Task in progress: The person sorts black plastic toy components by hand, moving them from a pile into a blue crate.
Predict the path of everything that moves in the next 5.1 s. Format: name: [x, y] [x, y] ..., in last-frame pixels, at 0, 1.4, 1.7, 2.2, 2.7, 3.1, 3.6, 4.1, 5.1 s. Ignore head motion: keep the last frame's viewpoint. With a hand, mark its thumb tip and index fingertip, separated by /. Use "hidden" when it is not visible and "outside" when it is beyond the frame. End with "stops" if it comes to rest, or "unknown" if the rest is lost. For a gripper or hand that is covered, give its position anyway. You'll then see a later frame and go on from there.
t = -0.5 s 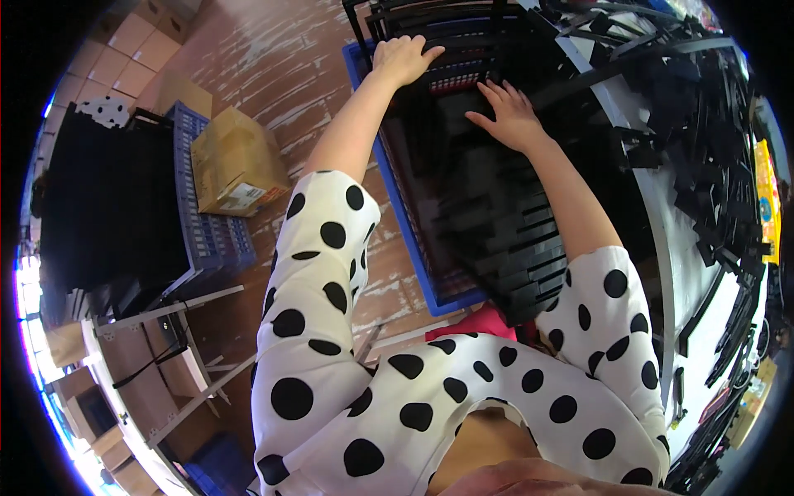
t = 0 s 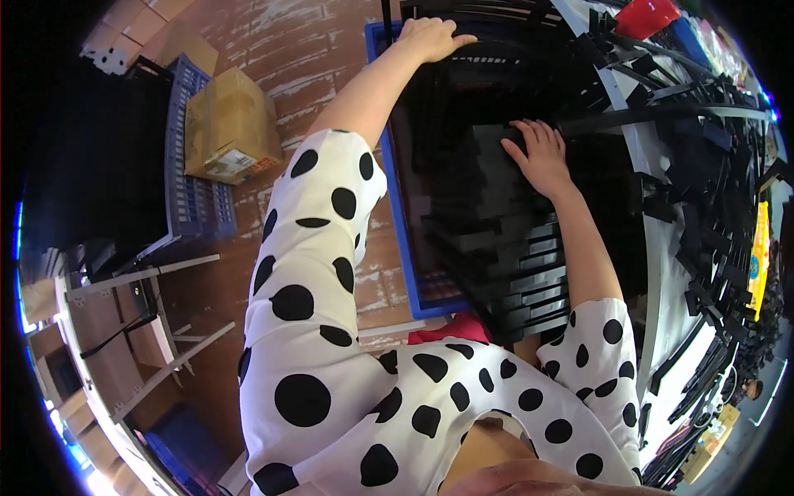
stack of black plastic frames: [502, 205] [512, 206] [508, 206] [514, 211] [512, 220] [513, 209] [537, 244] [532, 226] [545, 225]
left hand: [474, 40]/[448, 30] [461, 71]/[445, 53] [452, 82]/[435, 86] [446, 101]/[457, 113] [450, 195]/[468, 195] [426, 199]/[439, 204] [463, 206]/[478, 204] [487, 161]/[515, 163] [510, 210]/[528, 193]
right hand: [503, 143]/[516, 122] [509, 140]/[541, 107] [509, 136]/[543, 104] [519, 151]/[539, 121] [553, 362]/[572, 342] [531, 390]/[546, 369] [498, 328]/[531, 301] [493, 296]/[524, 263] [495, 270]/[519, 238]

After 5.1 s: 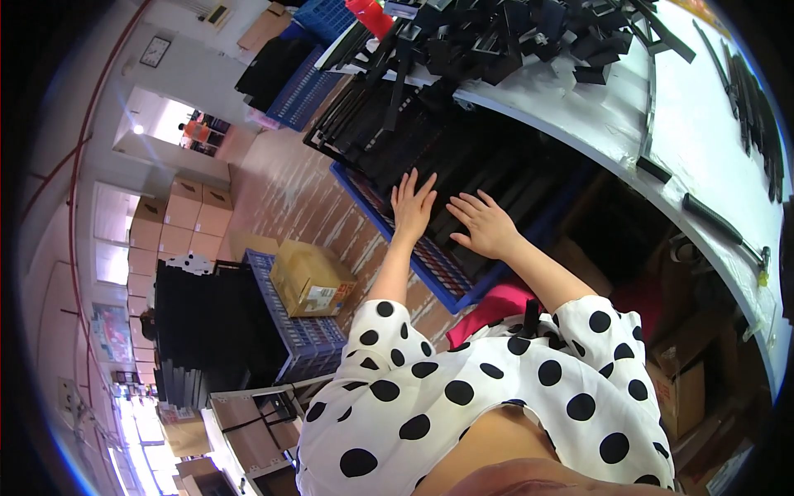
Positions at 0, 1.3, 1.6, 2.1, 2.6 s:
left hand: [437, 194]/[438, 175] [390, 214]/[403, 207] [401, 211]/[415, 201] [397, 214]/[408, 202] [398, 211]/[415, 200]

